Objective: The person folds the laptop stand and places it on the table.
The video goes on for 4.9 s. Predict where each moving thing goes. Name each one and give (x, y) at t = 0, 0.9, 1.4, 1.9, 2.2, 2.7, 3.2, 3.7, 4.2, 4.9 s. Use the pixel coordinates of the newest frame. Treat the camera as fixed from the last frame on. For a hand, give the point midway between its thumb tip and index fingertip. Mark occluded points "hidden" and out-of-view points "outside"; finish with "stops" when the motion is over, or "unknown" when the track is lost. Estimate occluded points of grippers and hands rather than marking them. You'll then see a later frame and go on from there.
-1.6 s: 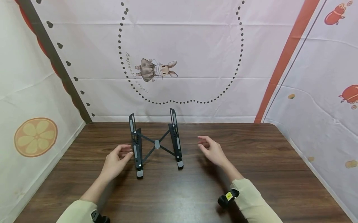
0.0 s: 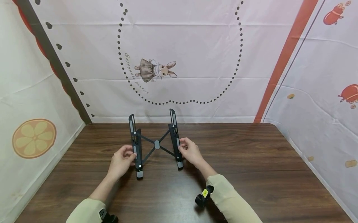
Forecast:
black folding laptop stand: (157, 144) (165, 144) (170, 143) (176, 142) (180, 142) (184, 142) stops
left hand: (132, 151) (140, 151) (147, 149) (153, 147) (156, 147) (160, 147) stops
right hand: (176, 145) (184, 146) (190, 146) (195, 146) (199, 147) (202, 147) (202, 147) (201, 147) stops

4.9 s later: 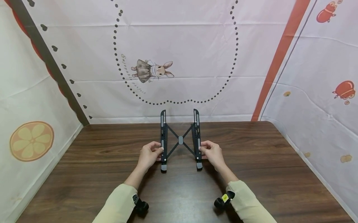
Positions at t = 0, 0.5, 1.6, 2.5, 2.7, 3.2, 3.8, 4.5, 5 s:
left hand: (160, 148) (161, 148) (165, 148) (168, 148) (169, 148) (171, 148) (173, 148) stops
right hand: (197, 147) (195, 147) (191, 148) (188, 148) (188, 148) (185, 148) stops

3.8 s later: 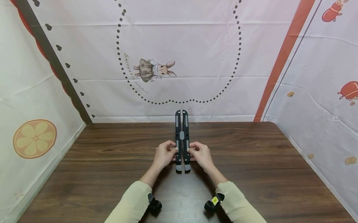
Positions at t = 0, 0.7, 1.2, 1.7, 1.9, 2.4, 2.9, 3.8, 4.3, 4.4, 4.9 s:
left hand: (175, 148) (178, 148) (178, 148) (177, 148) (177, 150) (178, 157) (180, 163) (182, 164) (179, 161) (179, 161) (175, 161)

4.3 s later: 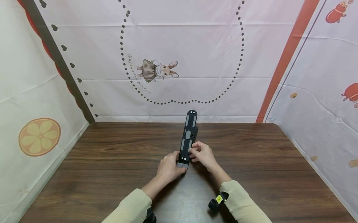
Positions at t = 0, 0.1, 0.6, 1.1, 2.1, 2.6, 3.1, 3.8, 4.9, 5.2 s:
left hand: (181, 161) (180, 161) (177, 161) (173, 160) (171, 158) (170, 158) (169, 158) (168, 161) (160, 154) (159, 151)
right hand: (188, 150) (187, 150) (186, 150) (184, 150) (199, 127) (203, 122) (204, 122) (204, 122) stops

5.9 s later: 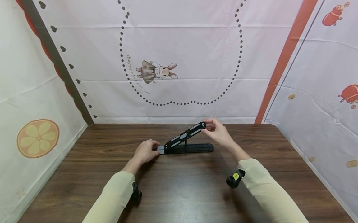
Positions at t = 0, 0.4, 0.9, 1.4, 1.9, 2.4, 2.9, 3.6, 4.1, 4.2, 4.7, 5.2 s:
left hand: (157, 149) (156, 146) (155, 144) (155, 141) (156, 140) (162, 140) (167, 140) (167, 139) (168, 137) stops
right hand: (201, 127) (200, 127) (199, 129) (198, 130) (198, 130) (198, 130) (198, 130) (197, 131) (196, 132) (196, 133) (196, 133) (197, 142)

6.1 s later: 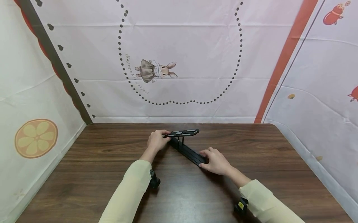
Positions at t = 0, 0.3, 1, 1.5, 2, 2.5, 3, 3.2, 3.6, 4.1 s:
left hand: (168, 135) (168, 135) (171, 134) (174, 134) (174, 134) (173, 135) (175, 135) stops
right hand: (198, 160) (198, 162) (196, 167) (194, 171) (192, 171) (192, 172) (191, 172) (190, 172) (189, 172) (186, 173)

